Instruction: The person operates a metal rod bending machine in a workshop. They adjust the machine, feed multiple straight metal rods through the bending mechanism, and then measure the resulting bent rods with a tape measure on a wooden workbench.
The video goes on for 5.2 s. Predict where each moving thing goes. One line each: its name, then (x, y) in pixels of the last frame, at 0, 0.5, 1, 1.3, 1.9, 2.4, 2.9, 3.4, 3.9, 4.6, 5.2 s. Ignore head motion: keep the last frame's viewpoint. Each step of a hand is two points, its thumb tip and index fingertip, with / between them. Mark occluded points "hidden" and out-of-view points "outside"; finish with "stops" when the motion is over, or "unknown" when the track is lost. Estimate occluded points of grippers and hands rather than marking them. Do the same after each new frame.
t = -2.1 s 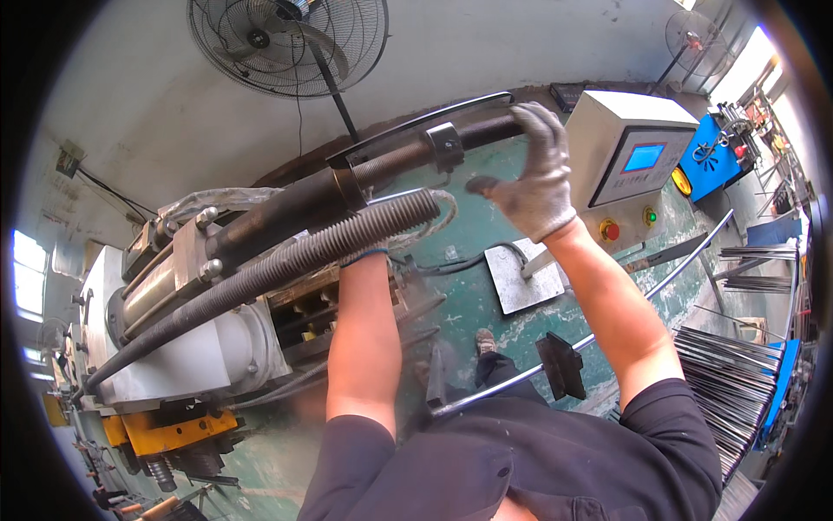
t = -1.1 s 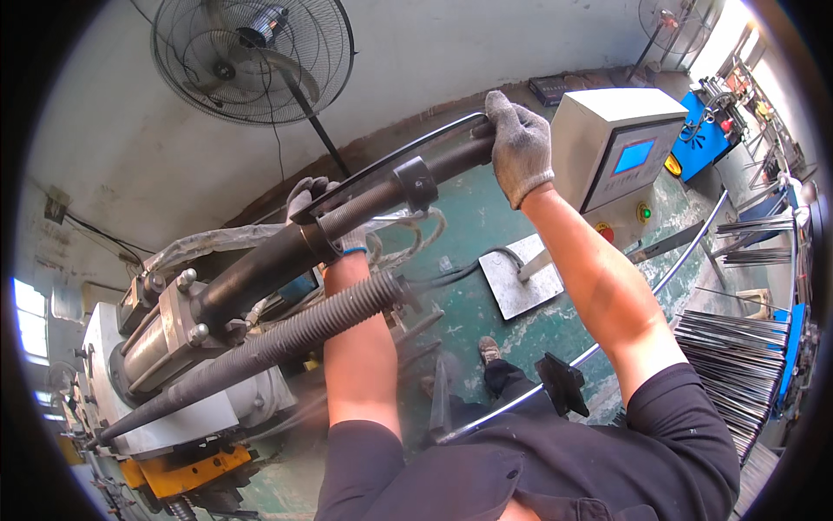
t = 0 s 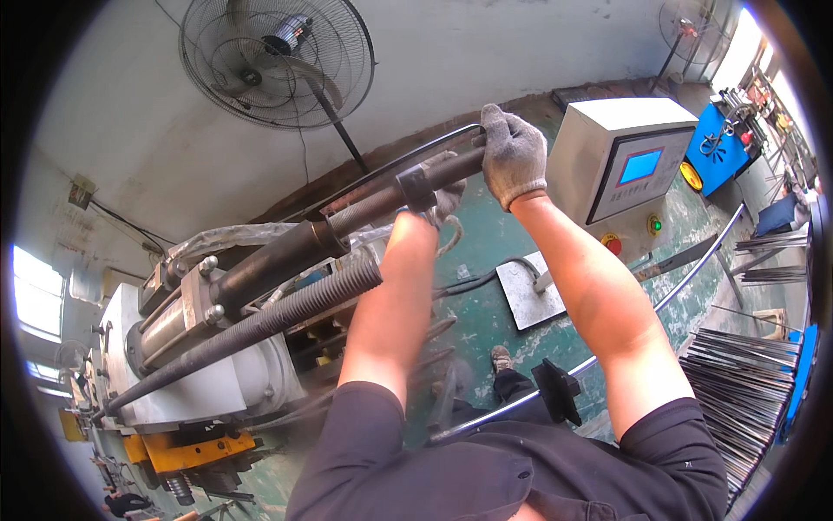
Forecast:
silver hex key: hidden hidden hidden hidden hidden hidden (434, 262) (420, 304) (431, 337) (451, 357) (731, 339)
left hand: (434, 149)/(439, 148) (452, 181)/(452, 165) (426, 146)/(424, 129) (427, 152)/(420, 133) (465, 190)/(441, 156) (459, 185)/(443, 157) (449, 260)/(450, 246) (437, 308)/(437, 295) (444, 326)/(444, 313) (457, 342)/(458, 321) (727, 338)/(721, 316)
right hand: (487, 109)/(483, 133) (458, 187)/(476, 120) (450, 200)/(421, 164) (451, 199)/(421, 165) (449, 195)/(422, 159) (448, 197)/(422, 158) (442, 192)/(417, 153) (439, 190)/(410, 152) (426, 185)/(400, 149) (553, 298)/(551, 272) (739, 362)/(739, 350)

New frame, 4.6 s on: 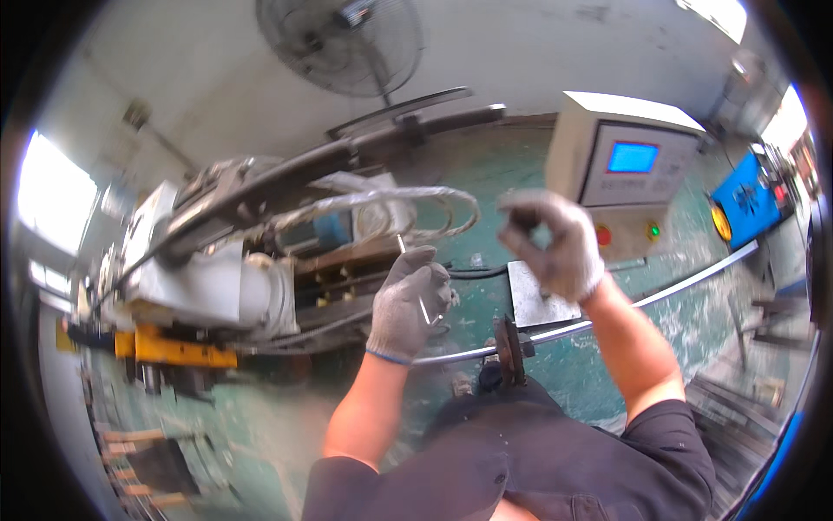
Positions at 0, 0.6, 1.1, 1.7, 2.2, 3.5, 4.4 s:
silver hex key: (416, 284) (709, 340) (768, 345) (766, 311) (764, 224) (603, 96) (481, 105)
left hand: (424, 270)/(430, 254) (705, 338)/(702, 317) (728, 274)/(729, 268) (735, 247)/(731, 244) (759, 220)/(753, 216) (612, 87)/(610, 91) (483, 163)/(483, 195)
right hand: (505, 232)/(505, 207) (717, 372)/(719, 359) (766, 338)/(767, 338) (770, 306)/(768, 305) (764, 220)/(764, 216) (605, 96)/(601, 96) (478, 102)/(471, 110)

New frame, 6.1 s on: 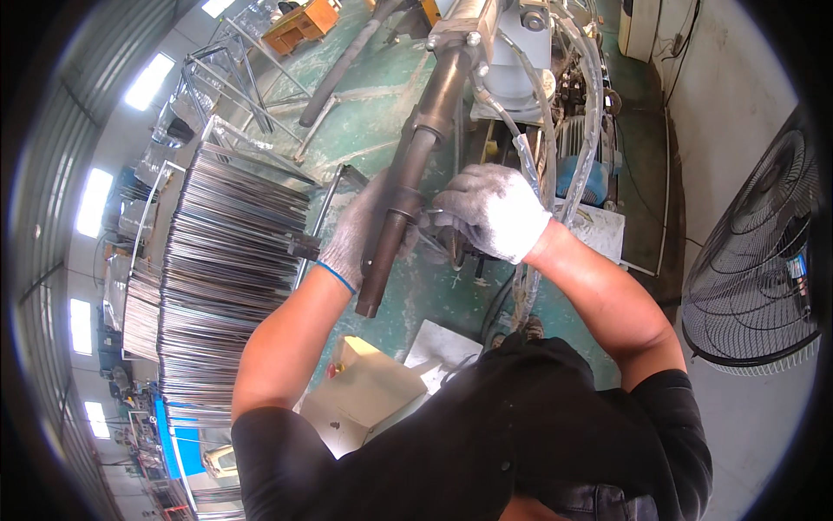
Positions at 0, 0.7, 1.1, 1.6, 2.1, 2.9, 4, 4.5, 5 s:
left hand: (383, 169)/(410, 191) (384, 167)/(405, 179) (377, 173)/(399, 187) (373, 169)/(398, 189) (386, 162)/(409, 188) (377, 172)/(400, 186) (369, 170)/(398, 191) (374, 183)/(395, 180) (374, 176)/(399, 191)
right hand: (451, 222)/(446, 206) (439, 218)/(445, 211) (431, 224)/(446, 213) (456, 228)/(462, 228) (454, 251)/(455, 261) (435, 213)/(440, 219) (459, 216)/(439, 208) (455, 212)/(435, 205) (455, 220)/(438, 210)

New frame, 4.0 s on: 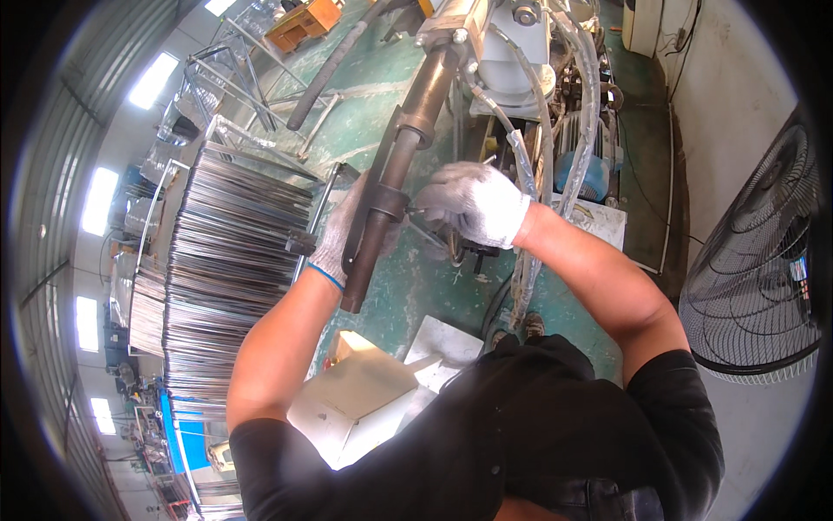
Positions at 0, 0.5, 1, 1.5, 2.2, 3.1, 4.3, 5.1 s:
silver hex key: (419, 212) (419, 208) (422, 214) (438, 205) (433, 208) (429, 213) (421, 208) (431, 189)
left hand: (362, 167)/(391, 187) (367, 180)/(389, 176) (367, 173)/(392, 187) (391, 201)/(380, 171) (378, 162)/(398, 169) (372, 163)/(395, 180) (365, 172)/(385, 181) (372, 157)/(386, 157)
right hand: (449, 212)/(427, 205) (444, 208)/(424, 202) (444, 216)/(427, 207) (447, 206)/(459, 210) (441, 227)/(441, 229) (449, 215)/(431, 206) (445, 212)/(424, 204) (444, 198)/(451, 198)

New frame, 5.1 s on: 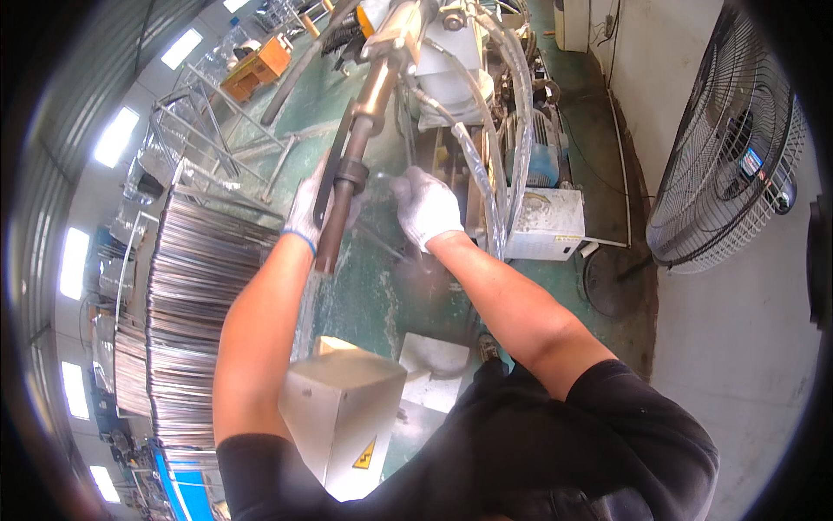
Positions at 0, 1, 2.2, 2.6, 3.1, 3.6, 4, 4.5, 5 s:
silver hex key: (389, 178) (452, 188) (285, 504) (263, 479) (272, 477) (275, 479) (273, 480) (276, 384) (303, 241)
left hand: (334, 161)/(346, 163) (263, 369)/(257, 361) outside outside (273, 502)/(277, 501) (270, 470)/(273, 467) (273, 440)/(278, 440) (260, 351)/(265, 351) (269, 286)/(272, 287)
right hand: (401, 183)/(409, 185) (451, 195)/(448, 202) (286, 509)/(302, 508) (256, 477)/(266, 477) (271, 480)/(278, 481) (274, 485)/(281, 486) (271, 482)/(275, 486) (272, 388)/(275, 395) (298, 246)/(303, 252)

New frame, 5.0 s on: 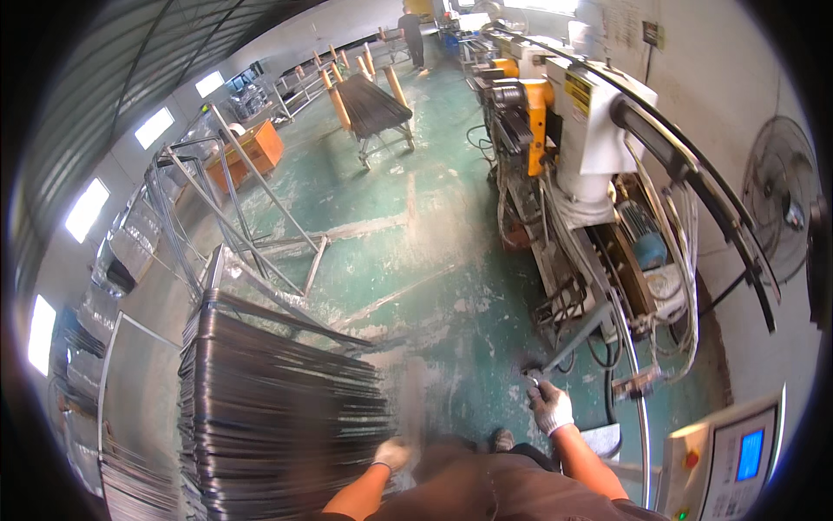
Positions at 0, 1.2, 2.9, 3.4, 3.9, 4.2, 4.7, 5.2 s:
silver hex key: (534, 382) (446, 153) hidden hidden hidden hidden hidden hidden
left hand: (406, 447)/(409, 447) (393, 237)/(393, 242) (406, 133)/(406, 137) (375, 137)/(375, 141) (375, 133)/(374, 137) (375, 129)/(375, 132) (369, 134)/(370, 137) (368, 133)/(368, 135)
right hand: (531, 390)/(536, 396) (448, 155)/(449, 157) (528, 28)/(533, 29) (411, 114)/(418, 112) (401, 130)/(408, 128) (403, 127)/(407, 128) (404, 122)/(407, 125) (405, 115)/(404, 120)

